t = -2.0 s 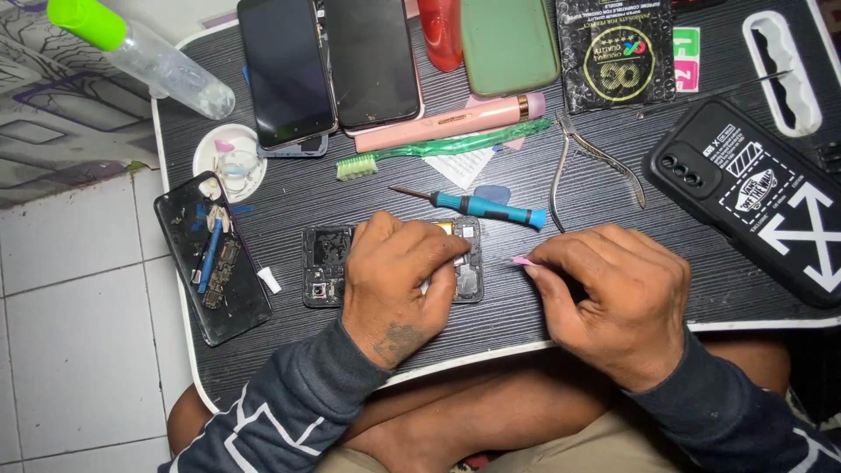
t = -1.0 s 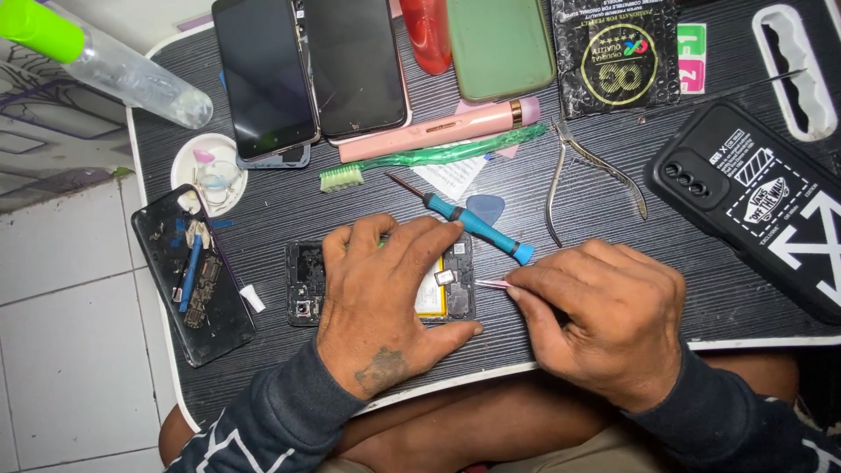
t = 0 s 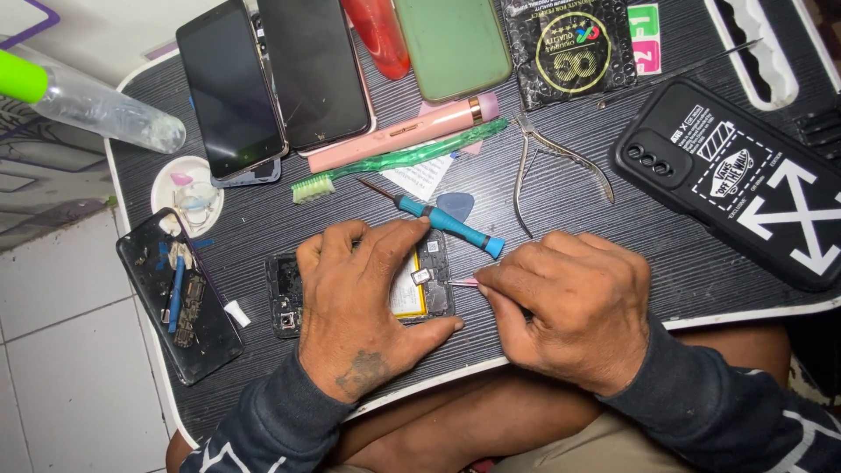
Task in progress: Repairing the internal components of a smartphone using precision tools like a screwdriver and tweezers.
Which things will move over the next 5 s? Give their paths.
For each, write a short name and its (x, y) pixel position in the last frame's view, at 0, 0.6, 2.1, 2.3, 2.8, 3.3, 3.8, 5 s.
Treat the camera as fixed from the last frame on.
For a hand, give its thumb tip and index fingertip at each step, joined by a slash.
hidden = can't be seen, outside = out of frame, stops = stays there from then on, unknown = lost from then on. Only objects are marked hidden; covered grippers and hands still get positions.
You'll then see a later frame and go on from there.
left hand: (457, 326)/(426, 228) (459, 330)/(424, 226) (444, 325)/(424, 224) (441, 324)/(424, 220) (425, 324)/(415, 214) (427, 321)/(416, 213) (426, 318)/(416, 211) (427, 321)/(435, 292)
right hand: (486, 268)/(480, 279) (483, 266)/(471, 274) (484, 290)/(487, 292) (484, 289)/(487, 291) (492, 291)/(495, 293) (487, 277)/(487, 280) (484, 269)/(487, 271) (490, 267)/(486, 266)

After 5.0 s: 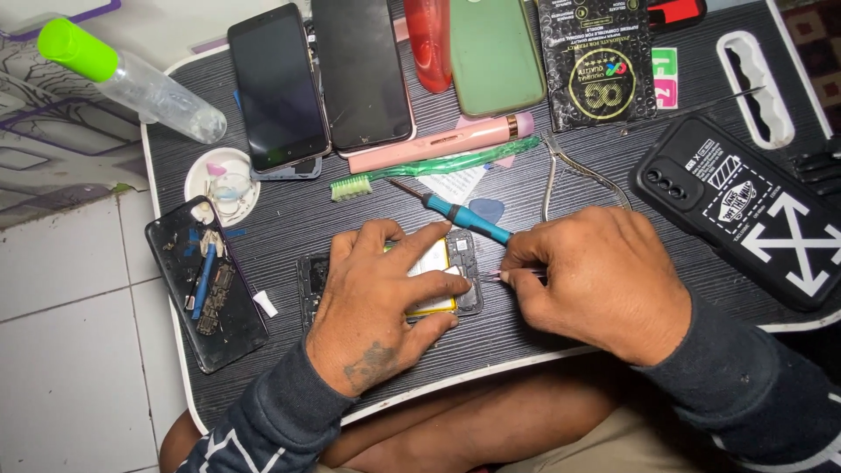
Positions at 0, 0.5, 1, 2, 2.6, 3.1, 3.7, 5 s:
right hand: (516, 273)/(510, 273) (523, 275)/(512, 280) (520, 274)/(510, 279) (522, 275)/(526, 279) stops

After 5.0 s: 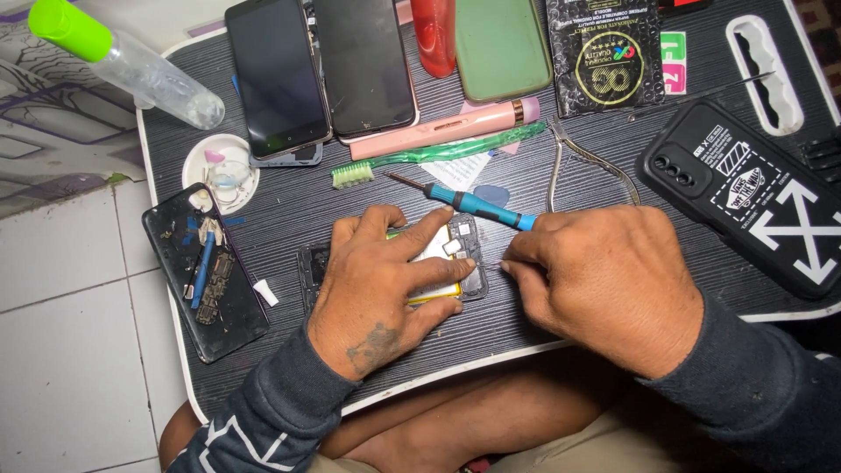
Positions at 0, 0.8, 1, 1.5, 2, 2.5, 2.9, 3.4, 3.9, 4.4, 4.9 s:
left hand: (462, 304)/(470, 274) (462, 305)/(470, 273) (462, 305)/(470, 273) (459, 303)/(470, 273) (461, 304)/(470, 273) (458, 306)/(469, 274) (462, 304)/(468, 273) (462, 305)/(467, 266) (462, 300)/(464, 267) (463, 301)/(464, 267) (484, 285)/(478, 272)
right hand: (516, 266)/(526, 260) (518, 264)/(524, 257) (517, 267)/(528, 256) (516, 265)/(539, 277) (515, 268)/(523, 260) (515, 265)/(534, 269) (516, 262)/(529, 265) (520, 266)/(523, 268) (508, 266)/(512, 267) (512, 263)/(505, 250) (489, 273)/(503, 261)

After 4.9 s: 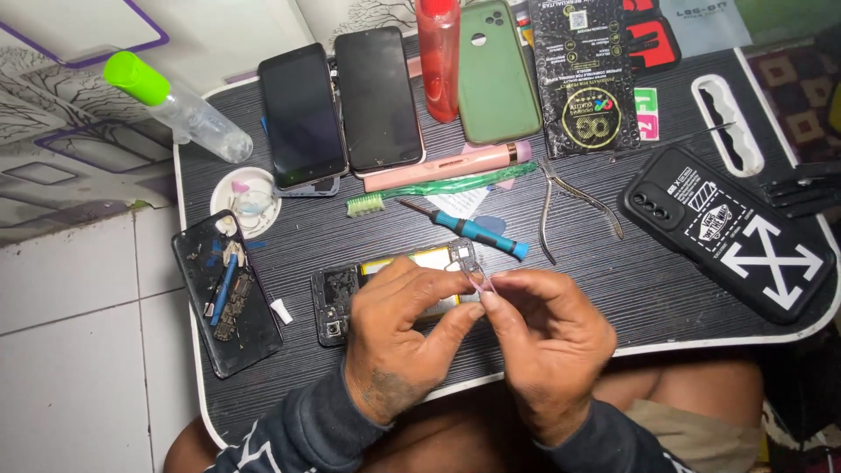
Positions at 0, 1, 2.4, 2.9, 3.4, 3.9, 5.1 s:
blue precision screwdriver: (469, 230) (472, 229) (607, 176) (606, 189) (644, 220) (551, 245) (511, 277)
left hand: (483, 301)/(478, 290) (438, 306)/(458, 287) (448, 302)/(459, 297) (444, 302)/(460, 292) (446, 303)/(458, 293) (440, 314)/(463, 292) (448, 308)/(456, 300)
right hand: (487, 293)/(499, 282) (509, 248)/(502, 239) (618, 215)/(611, 185) (606, 248)/(621, 213) (669, 215)/(642, 209) (533, 237)/(528, 213) (490, 268)/(489, 258)

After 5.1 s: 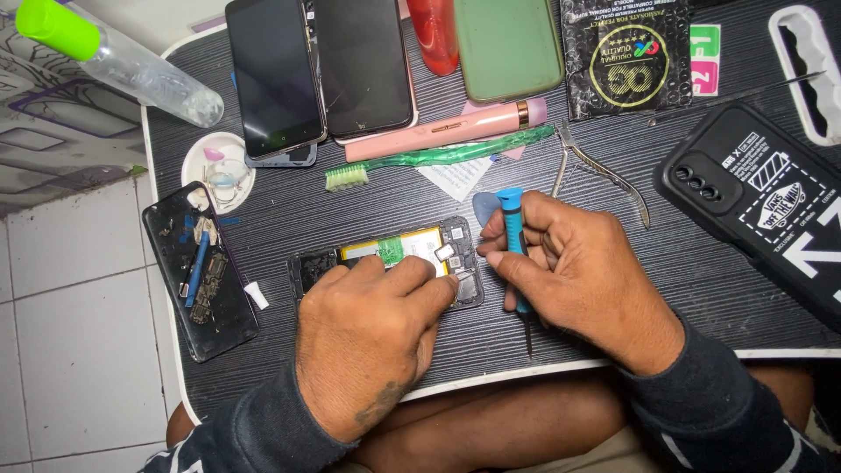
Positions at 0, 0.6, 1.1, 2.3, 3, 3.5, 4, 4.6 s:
blue precision screwdriver: (516, 263) (514, 262) (512, 261) (512, 264) (513, 262) (512, 261) (516, 260) (615, 235)
left hand: (436, 300)/(445, 293) (436, 298)/(445, 288) (435, 299)/(444, 289) (439, 289)/(444, 294) (435, 289)/(445, 289) (439, 291)/(439, 297) (432, 286)/(432, 299) (425, 294)/(427, 302)
right hand: (489, 255)/(488, 243) (491, 257)/(488, 242) (486, 256)/(488, 246) (488, 256)/(485, 248) (490, 255)/(487, 246) (492, 255)/(484, 246) (491, 255)/(487, 239) (589, 228)/(767, 144)

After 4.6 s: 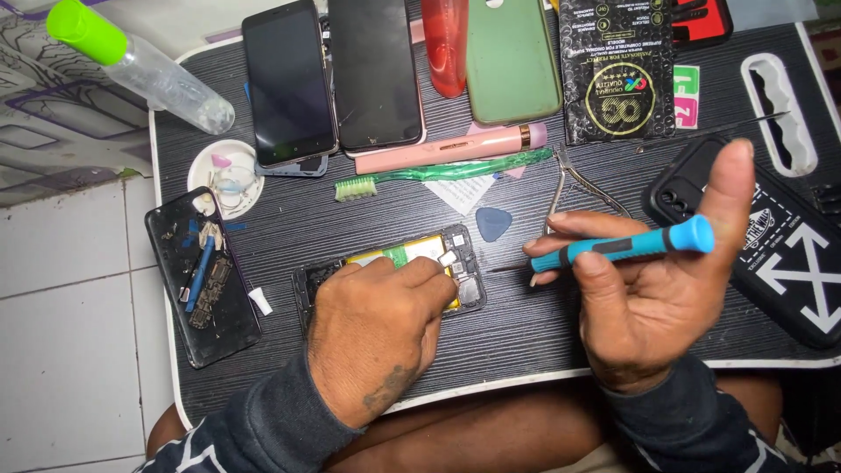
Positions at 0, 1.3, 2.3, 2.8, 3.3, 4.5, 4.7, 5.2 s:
blue precision screwdriver: (611, 250) (545, 261) (525, 262) (524, 266) (513, 268) (516, 274) (539, 262) (534, 268)
right hand: (587, 243)/(743, 173) (523, 269)/(593, 222) (531, 264)/(565, 228) (532, 270)/(566, 231) (503, 277)/(537, 255) (519, 277)/(546, 266) (556, 270)/(592, 210) (557, 275)/(570, 240)

